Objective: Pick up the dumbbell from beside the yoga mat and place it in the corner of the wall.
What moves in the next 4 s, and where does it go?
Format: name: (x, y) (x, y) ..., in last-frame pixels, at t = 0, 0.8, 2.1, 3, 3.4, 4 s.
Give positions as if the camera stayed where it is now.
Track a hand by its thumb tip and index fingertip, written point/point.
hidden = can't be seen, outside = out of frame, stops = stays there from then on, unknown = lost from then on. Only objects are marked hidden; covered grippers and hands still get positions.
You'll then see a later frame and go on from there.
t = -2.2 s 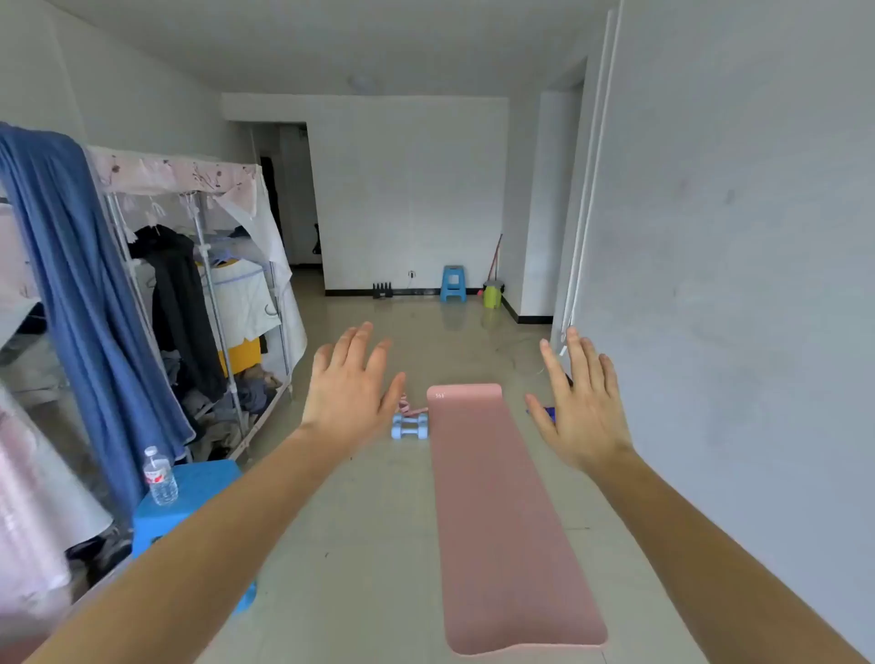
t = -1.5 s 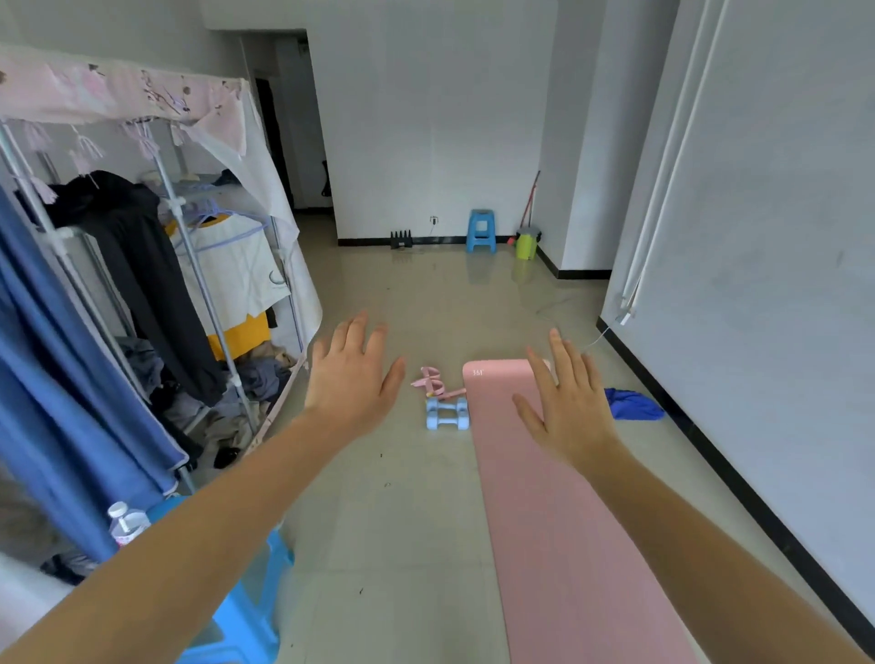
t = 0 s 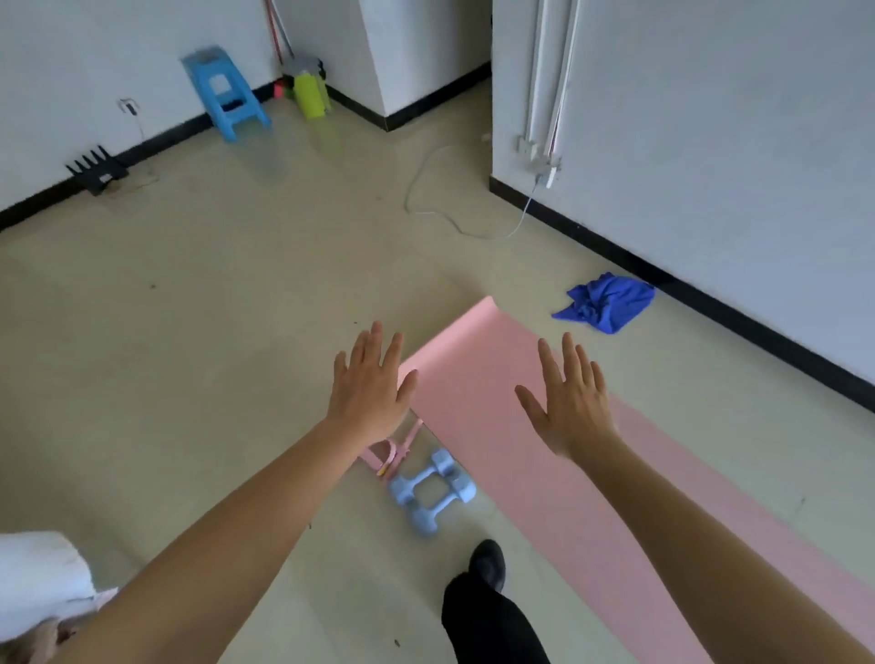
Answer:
light blue dumbbell: (422, 475) (422, 475) (477, 341) hidden hidden hidden
light blue dumbbell: (443, 504) (443, 504) (559, 434) hidden hidden hidden
left hand: (411, 368)/(395, 328) (428, 444)/(427, 431) (499, 343)/(487, 346) unknown
right hand: (523, 386)/(548, 347) (460, 478)/(483, 485) (558, 406)/(553, 417) unknown

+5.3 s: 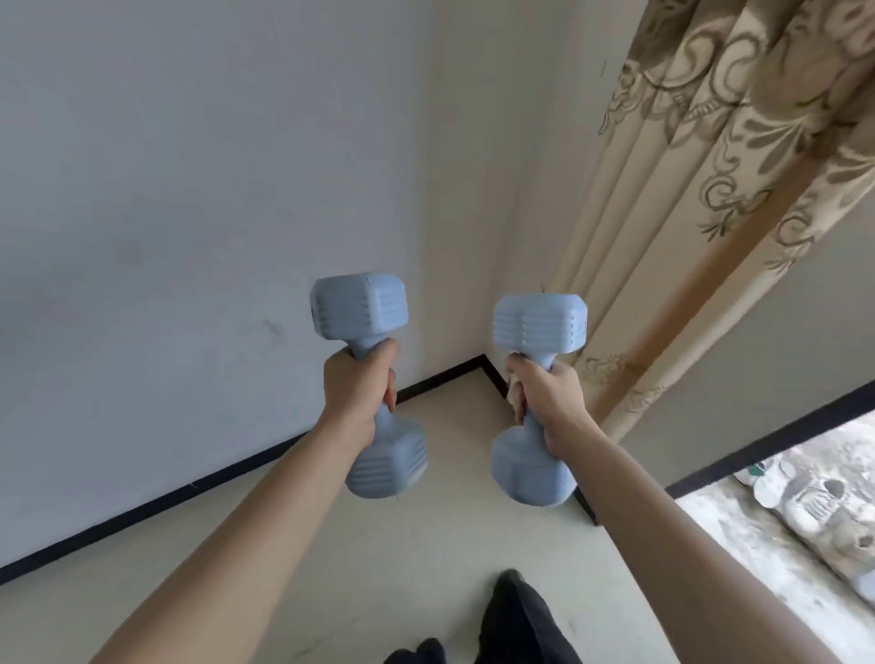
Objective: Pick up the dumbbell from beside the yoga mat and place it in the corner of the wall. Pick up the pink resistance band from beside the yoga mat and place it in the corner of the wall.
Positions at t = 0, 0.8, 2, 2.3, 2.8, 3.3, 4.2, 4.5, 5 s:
light blue dumbbell: (373, 386) (396, 407) (398, 429) stops
light blue dumbbell: (537, 400) (461, 378) (421, 417) stops
left hand: (395, 355)/(385, 365) (401, 384)/(399, 386) (401, 428)/(400, 428) (390, 419)/(392, 416) (344, 303)/(328, 296) (211, 294)/(156, 284) unknown
right hand: (510, 372)/(515, 382) (443, 371)/(448, 374) (419, 421)/(416, 417) (419, 406)/(416, 402) (392, 285)/(394, 273) (268, 242)/(255, 209) unknown

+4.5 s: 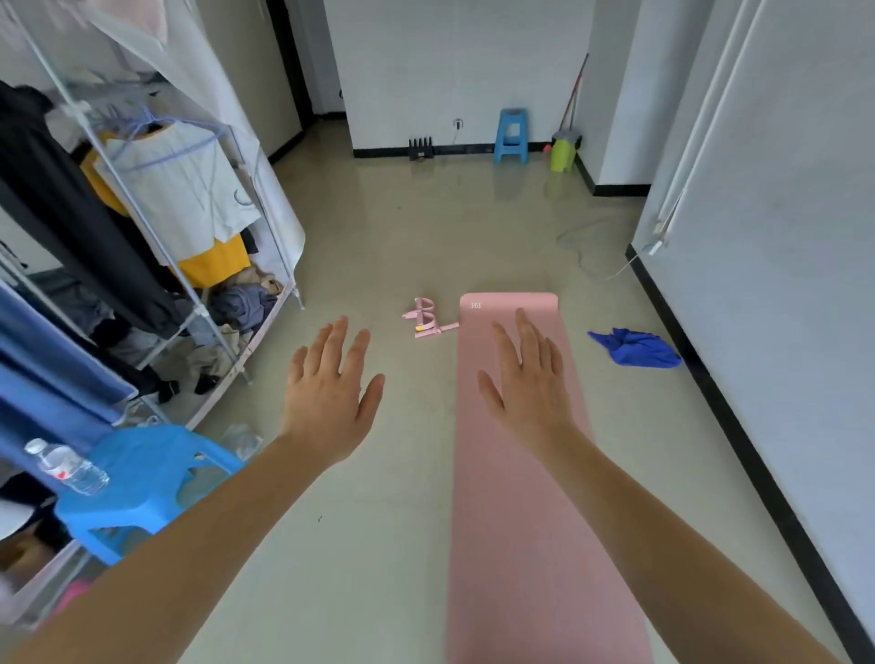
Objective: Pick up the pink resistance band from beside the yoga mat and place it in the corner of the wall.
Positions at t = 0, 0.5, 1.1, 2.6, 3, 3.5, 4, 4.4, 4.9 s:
pink pedal resistance band: (428, 319) (428, 319) (428, 319) (426, 315) (426, 314) (452, 239) (462, 162) (448, 151) (392, 204)
left hand: (375, 378)/(358, 341) (302, 249)/(292, 231) (379, 193)/(379, 181) (424, 313)/(421, 307) (419, 311)/(422, 306) (439, 236)/(450, 233) (453, 165)/(463, 159) (445, 161)/(457, 152) (401, 210)/(407, 204)
right hand: (487, 376)/(499, 332) (374, 259)/(384, 229) (425, 208)/(438, 191) (433, 325)/(442, 327) (430, 325)/(438, 325) (454, 251)/(463, 249) (460, 170)/(469, 166) (434, 159)/(443, 152) (360, 216)/(375, 210)

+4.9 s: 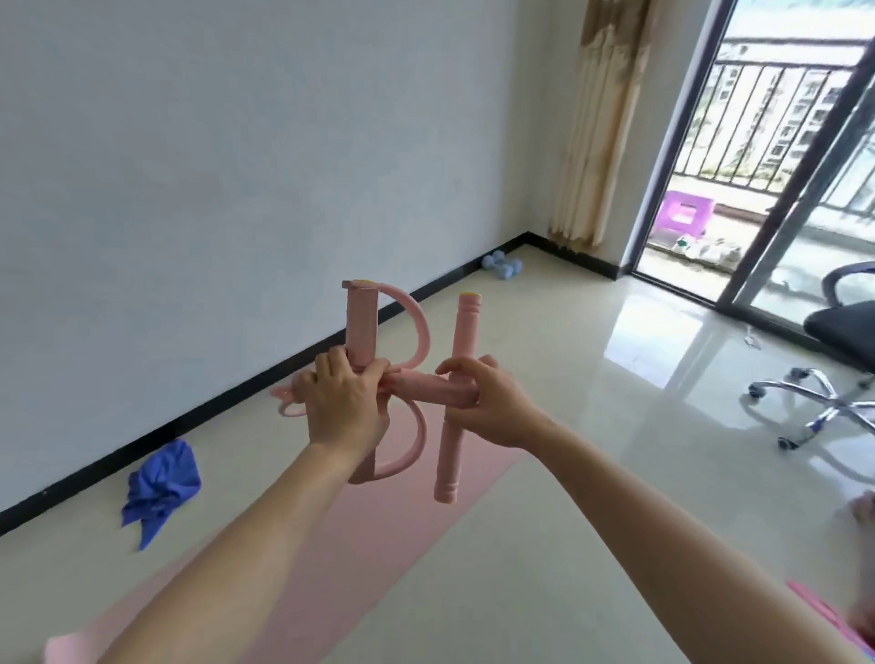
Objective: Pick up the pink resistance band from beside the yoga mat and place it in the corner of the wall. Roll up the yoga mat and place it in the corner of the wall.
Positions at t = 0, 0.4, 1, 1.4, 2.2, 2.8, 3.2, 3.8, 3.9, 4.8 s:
pink pedal resistance band: (396, 383) (501, 315) (534, 213) (540, 175) (498, 163) (497, 211) (490, 265) (485, 270) stops
left hand: (379, 396)/(378, 373) (493, 322)/(485, 308) (530, 216)/(524, 210) (539, 176)/(532, 173) (497, 164)/(491, 163) (497, 211)/(492, 211) (490, 264)/(484, 265) (487, 271)/(478, 269) (487, 263)/(478, 263) (470, 93)/(458, 86)
right hand: (452, 411)/(439, 372) (548, 323)/(543, 284) (569, 210)/(560, 193) (567, 175)/(558, 167) (516, 158)/(510, 154) (513, 205)/(507, 203) (504, 260)/(500, 258) (500, 266)/(494, 266) (499, 256)/(496, 256) (477, 96)/(473, 85)

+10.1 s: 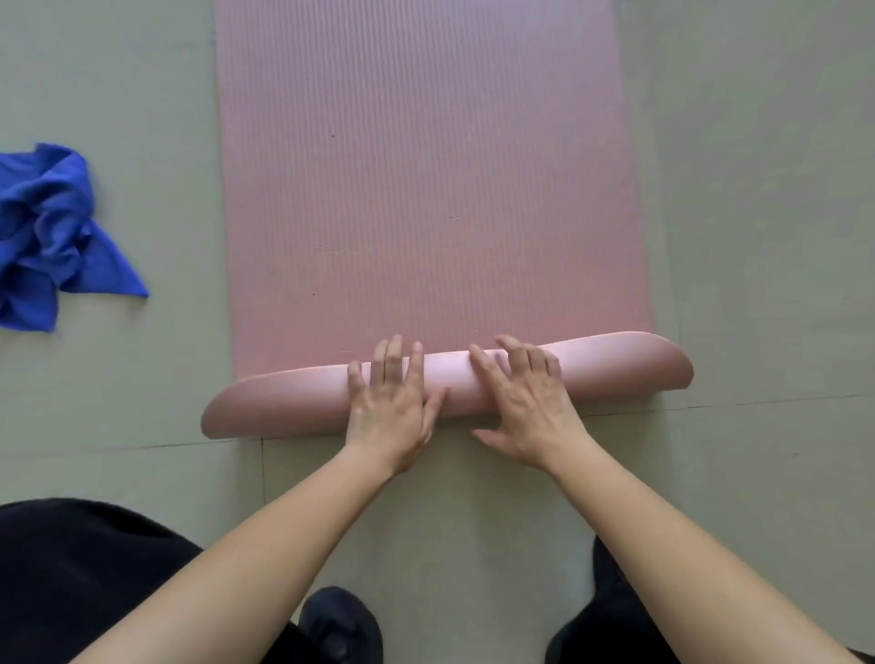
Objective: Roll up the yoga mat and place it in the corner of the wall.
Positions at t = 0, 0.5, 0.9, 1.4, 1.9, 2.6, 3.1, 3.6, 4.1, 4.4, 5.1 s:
pink yoga mat: (440, 233) (437, 257) (430, 249) (429, 246) (431, 261) (421, 265) (426, 276) (422, 263) (419, 245) (418, 260) (419, 258)
left hand: (437, 391)/(410, 357) (442, 354)/(421, 369) (420, 338)/(393, 358) (416, 336)/(391, 338) (416, 326)/(400, 339) (393, 321)/(373, 330) (412, 322)/(387, 345) (420, 290)/(391, 315) (411, 302)/(381, 290) (416, 273)/(385, 287) (425, 263)/(396, 278)
right hand: (476, 439)/(481, 352) (463, 417)/(493, 381) (453, 373)/(480, 329) (466, 375)/(477, 329) (477, 398)/(485, 354) (447, 394)/(453, 330) (466, 418)/(471, 347) (445, 373)/(470, 294) (446, 319)/(470, 247) (458, 386)/(471, 285) (453, 382)/(475, 275)

